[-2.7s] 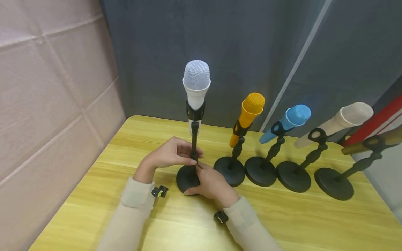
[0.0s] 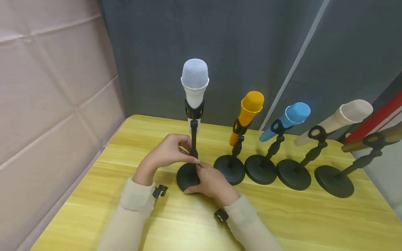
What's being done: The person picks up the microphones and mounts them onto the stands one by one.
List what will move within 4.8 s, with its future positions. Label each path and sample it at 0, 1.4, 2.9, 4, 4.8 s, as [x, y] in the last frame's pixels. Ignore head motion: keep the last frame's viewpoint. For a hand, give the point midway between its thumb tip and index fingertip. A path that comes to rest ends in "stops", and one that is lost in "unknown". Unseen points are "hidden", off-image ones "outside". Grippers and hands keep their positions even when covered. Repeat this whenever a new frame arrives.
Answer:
black stand with white microphone: [194, 129] [195, 128] [196, 133] [194, 147] [194, 147]
left hand: [195, 158] [199, 155] [199, 128] [200, 154] [198, 152]

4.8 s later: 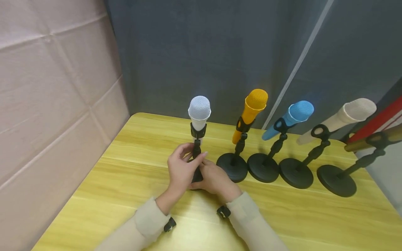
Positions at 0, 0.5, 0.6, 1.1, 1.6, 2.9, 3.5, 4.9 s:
left hand: [201, 149] [203, 148] [206, 149] [213, 149] [202, 150] [202, 151] [202, 154] [194, 179]
right hand: [190, 172] [190, 172] [190, 172] [190, 173] [190, 172] [191, 172] [192, 173] [197, 177]

